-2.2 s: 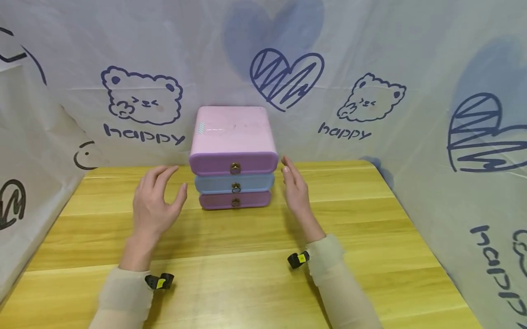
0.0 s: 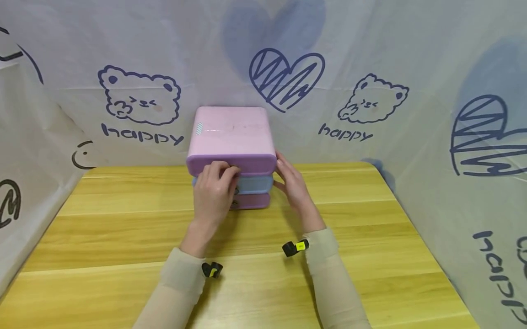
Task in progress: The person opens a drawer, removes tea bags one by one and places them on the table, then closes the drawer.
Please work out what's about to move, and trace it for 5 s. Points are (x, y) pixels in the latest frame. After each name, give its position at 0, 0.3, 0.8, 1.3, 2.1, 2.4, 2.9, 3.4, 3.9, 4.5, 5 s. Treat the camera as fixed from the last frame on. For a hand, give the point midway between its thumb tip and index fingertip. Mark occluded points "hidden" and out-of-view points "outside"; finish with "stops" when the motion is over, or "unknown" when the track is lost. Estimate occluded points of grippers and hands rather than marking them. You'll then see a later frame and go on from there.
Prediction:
purple top drawer with brass knob: (233, 164) (233, 163) (233, 164) (233, 167) (233, 175) (233, 178) (232, 183) (232, 190) (233, 193) stops
left hand: (237, 171) (236, 171) (236, 172) (236, 176) (235, 185) (235, 188) (235, 194) (236, 200) (236, 206) (239, 209) (228, 195)

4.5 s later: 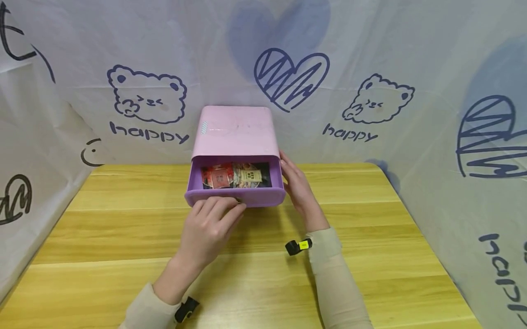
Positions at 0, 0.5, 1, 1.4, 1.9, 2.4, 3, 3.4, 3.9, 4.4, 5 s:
left hand: (242, 206) (232, 193) (222, 171) (229, 179) (229, 180) (226, 185) (226, 186) (225, 183) (223, 180) (224, 175) (221, 175)

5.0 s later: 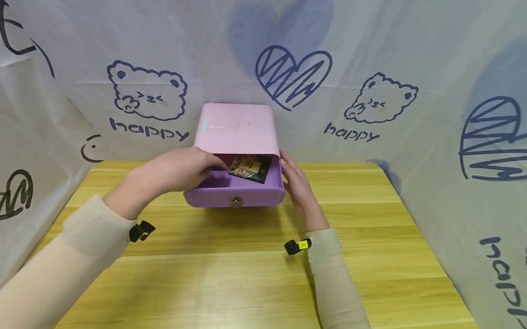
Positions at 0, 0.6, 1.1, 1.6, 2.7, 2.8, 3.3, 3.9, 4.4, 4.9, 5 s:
red and black tea bag packet: (216, 168) (194, 162) (177, 158) (160, 155) (156, 164) (156, 164) (156, 170) (160, 178) (158, 182) stops
left hand: (221, 173) (210, 164) (194, 153) (175, 149) (159, 165) (158, 166) (156, 172) (159, 180) (161, 188) stops

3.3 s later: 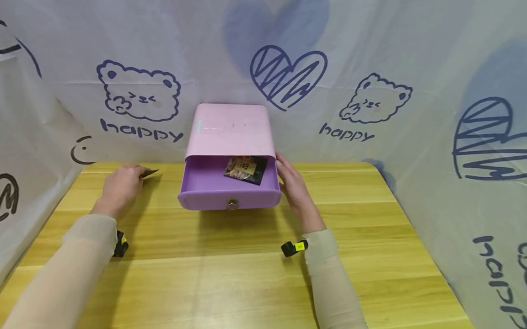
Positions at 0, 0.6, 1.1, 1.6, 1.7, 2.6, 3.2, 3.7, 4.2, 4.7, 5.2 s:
red and black tea bag packet: (149, 174) (153, 182) (151, 185) (151, 186) (151, 186) (138, 183) stops
left hand: (149, 173) (153, 182) (155, 190) (155, 190) (155, 189) (158, 175) (165, 170) (177, 164) (192, 162) (215, 163) (235, 173)

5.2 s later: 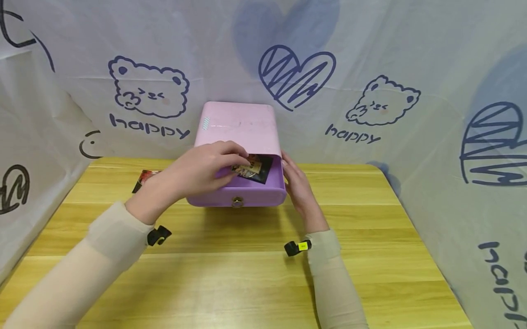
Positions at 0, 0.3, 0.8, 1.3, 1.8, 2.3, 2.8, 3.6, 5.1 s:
yellow and black tea bag packet: (253, 168) (253, 168) (257, 174) (258, 172) (259, 171) (258, 175) (256, 176) (251, 173) (207, 161)
left hand: (242, 171) (252, 178) (263, 181) (262, 178) (260, 177) (255, 179) (254, 176) (248, 172) (199, 163)

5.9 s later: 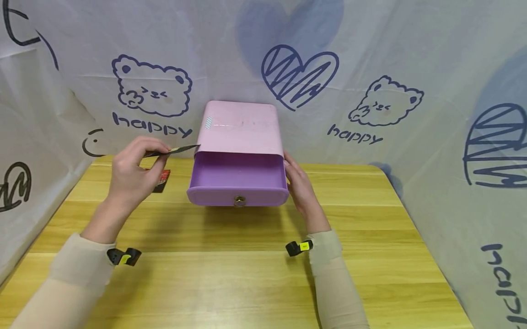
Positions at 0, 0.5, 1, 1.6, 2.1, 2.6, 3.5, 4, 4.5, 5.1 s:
yellow and black tea bag packet: (175, 151) (171, 159) (180, 171) (180, 177) (180, 182) stops
left hand: (170, 153) (171, 160) (180, 171) (185, 176) (182, 183) (180, 186) (185, 186) (185, 186) (183, 181) (173, 168)

